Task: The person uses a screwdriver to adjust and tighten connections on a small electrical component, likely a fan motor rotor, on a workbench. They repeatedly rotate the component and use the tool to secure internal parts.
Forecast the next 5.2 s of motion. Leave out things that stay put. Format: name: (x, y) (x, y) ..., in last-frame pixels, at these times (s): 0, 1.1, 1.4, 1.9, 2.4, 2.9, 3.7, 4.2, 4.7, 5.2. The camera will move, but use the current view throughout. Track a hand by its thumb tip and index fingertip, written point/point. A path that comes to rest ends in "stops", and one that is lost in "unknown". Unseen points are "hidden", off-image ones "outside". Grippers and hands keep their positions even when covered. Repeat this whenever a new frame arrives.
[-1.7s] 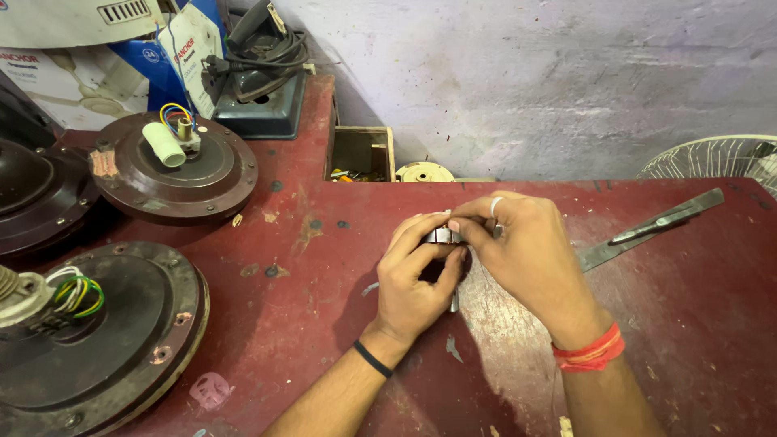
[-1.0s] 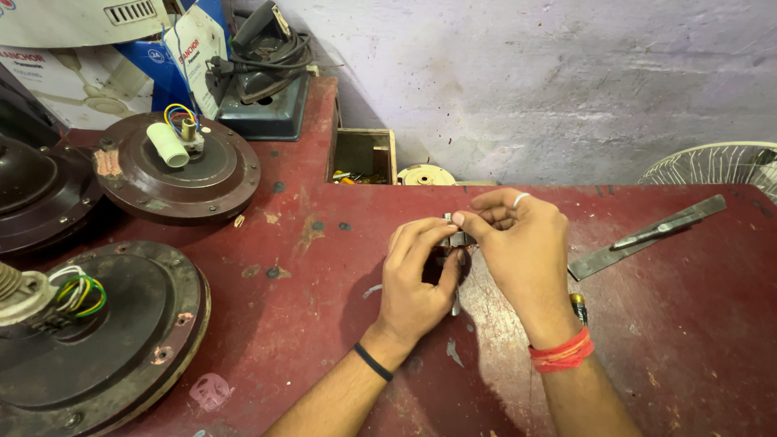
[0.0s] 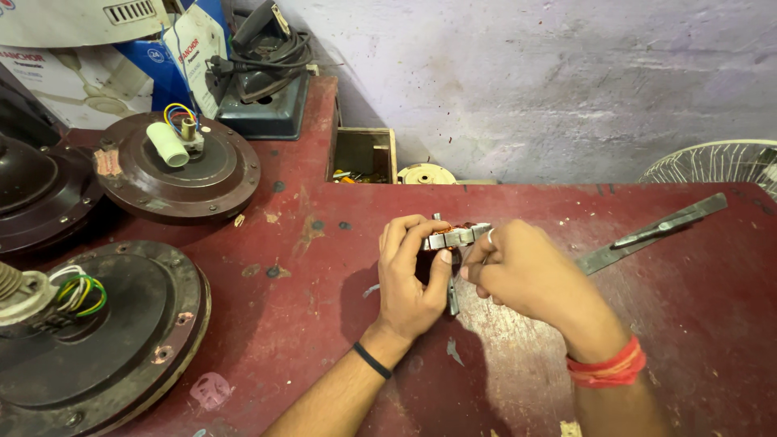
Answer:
left hand: (446, 253)/(441, 227) (454, 252)/(448, 227) (457, 250)/(451, 226) (454, 272)/(472, 252) (453, 276)/(453, 272) (445, 269)/(445, 230) (443, 251)/(448, 225) (446, 254)/(444, 224) (449, 254)/(443, 229) (448, 255)/(440, 232)
right hand: (462, 268)/(473, 275) (459, 332)/(470, 328) (467, 265)/(463, 268) (471, 279)/(478, 294) (479, 256)/(488, 269) (456, 222)/(454, 218) (471, 235)/(474, 233) (467, 247)/(474, 257) (457, 287)/(476, 291) (448, 351)/(455, 360)

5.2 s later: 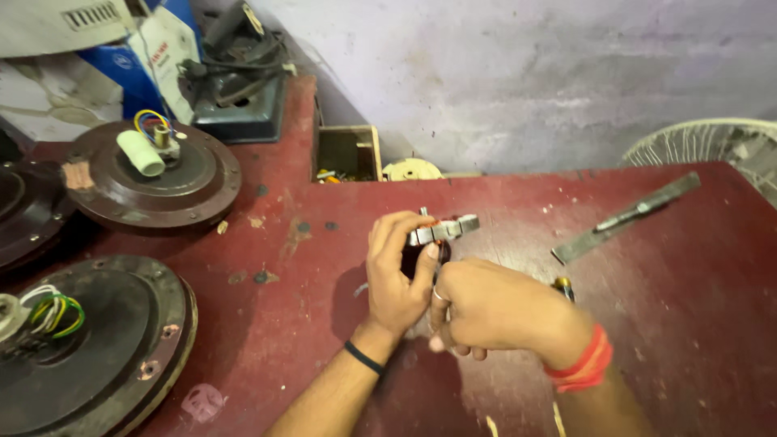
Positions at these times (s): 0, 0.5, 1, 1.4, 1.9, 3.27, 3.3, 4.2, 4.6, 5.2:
small fan motor rotor with copper windings and shaft: (439, 235) (441, 219) (448, 218) (457, 231) (450, 230) (440, 230) (439, 228) (436, 228) (444, 227) (444, 229)
yellow-handled screwdriver: (566, 297) (566, 297) (550, 280) (641, 349) (584, 283) (588, 75) (576, 73) (415, 67) (445, 63) (462, 56)
left hand: (438, 246)/(428, 223) (435, 234)/(432, 209) (441, 234)/(434, 203) (447, 247)/(443, 208) (440, 241)/(440, 213) (445, 234)/(414, 219) (446, 234)/(415, 219) (443, 232)/(418, 210) (443, 237)/(418, 206) (439, 238)/(431, 213)
right hand: (443, 340)/(449, 348) (538, 312)/(559, 297) (541, 336)/(544, 341) (486, 261)/(493, 250) (468, 246)/(474, 239) (470, 168)/(469, 174) (466, 167)/(466, 173) (420, 188)/(423, 190) (427, 175)/(429, 180) (437, 188)/(437, 194)

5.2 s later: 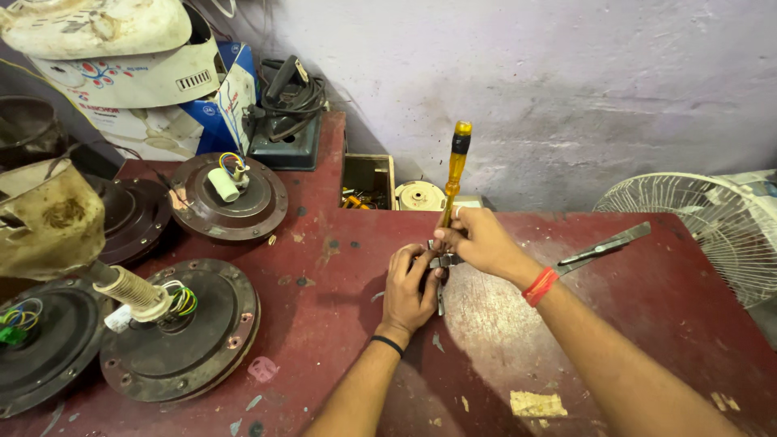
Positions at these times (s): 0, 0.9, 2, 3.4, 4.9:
yellow-handled screwdriver: (452, 189) (505, 302) (497, 340) stops
left hand: (438, 269)/(434, 251) (445, 272)/(438, 247) (429, 299)/(451, 283) (431, 289)/(439, 269) (429, 291)/(432, 254)
right hand: (440, 232)/(439, 236) (494, 327)/(497, 340) (444, 319)/(440, 317) (443, 247)/(443, 240) (438, 236)/(443, 234)

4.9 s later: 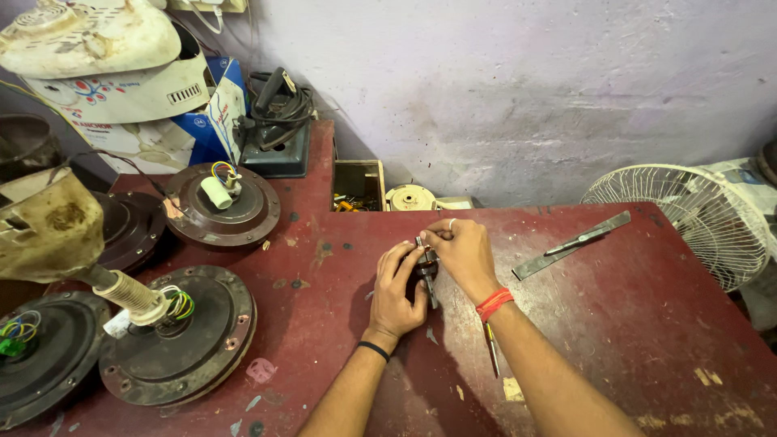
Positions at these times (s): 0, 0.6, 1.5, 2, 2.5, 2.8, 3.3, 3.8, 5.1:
left hand: (419, 285)/(420, 249) (423, 269)/(416, 249) (427, 270)/(418, 248) (424, 267)/(417, 250) (428, 268)/(418, 250) (422, 269)/(423, 249) (425, 267)/(423, 251) (421, 269)/(424, 251) (421, 282)/(434, 270)
right hand: (425, 232)/(430, 230) (441, 262)/(441, 259) (435, 272)/(433, 272) (445, 333)/(442, 332) (463, 422)/(476, 418) (439, 262)/(432, 265) (460, 403)/(458, 400) (437, 271)/(433, 274) (433, 298)/(432, 299)

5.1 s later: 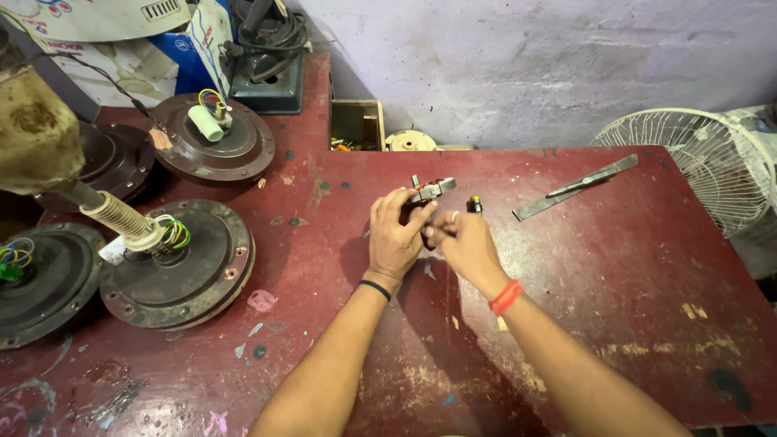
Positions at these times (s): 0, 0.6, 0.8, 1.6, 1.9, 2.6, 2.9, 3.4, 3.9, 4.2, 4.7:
yellow-handled screwdriver: (477, 211) (477, 211) (477, 211) (477, 211) (477, 211) (477, 211) (477, 211) (477, 211) (477, 211) (477, 211) (481, 235)
left hand: (420, 214)/(433, 201) (423, 230)/(435, 207) (422, 226)/(423, 193) (419, 224)/(420, 183) (416, 222)/(419, 183) (423, 206)/(415, 185) stops
right hand: (431, 231)/(430, 233) (439, 207)/(443, 205) (439, 186)/(443, 184) (435, 164)/(442, 166) (430, 164)/(436, 165) (435, 204)/(440, 197) (433, 199)/(436, 193) (429, 207)/(431, 199) (448, 263)/(442, 260) (480, 365)/(466, 363) (478, 260)/(491, 253)

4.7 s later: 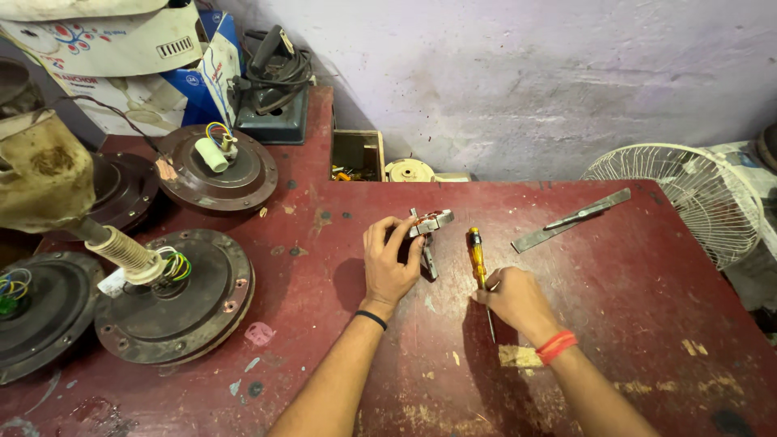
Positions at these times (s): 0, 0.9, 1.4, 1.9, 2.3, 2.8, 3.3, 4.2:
yellow-handled screwdriver: (481, 278) (453, 154) (435, 151) (430, 151) (448, 150) (520, 179) (490, 279) (485, 278)
left hand: (421, 240)/(412, 219) (423, 237)/(416, 219) (424, 236)/(418, 219) (425, 235)/(416, 218) (426, 236)/(418, 218) (424, 238)/(418, 219) (420, 236)/(416, 220) (420, 257)/(435, 237)
right hand: (478, 294)/(490, 287) (430, 192)/(441, 183) (425, 208)/(432, 198) (420, 205)/(426, 199) (429, 205)/(436, 197) (466, 212)/(466, 210) (487, 315)/(501, 313) (443, 327)/(438, 327)

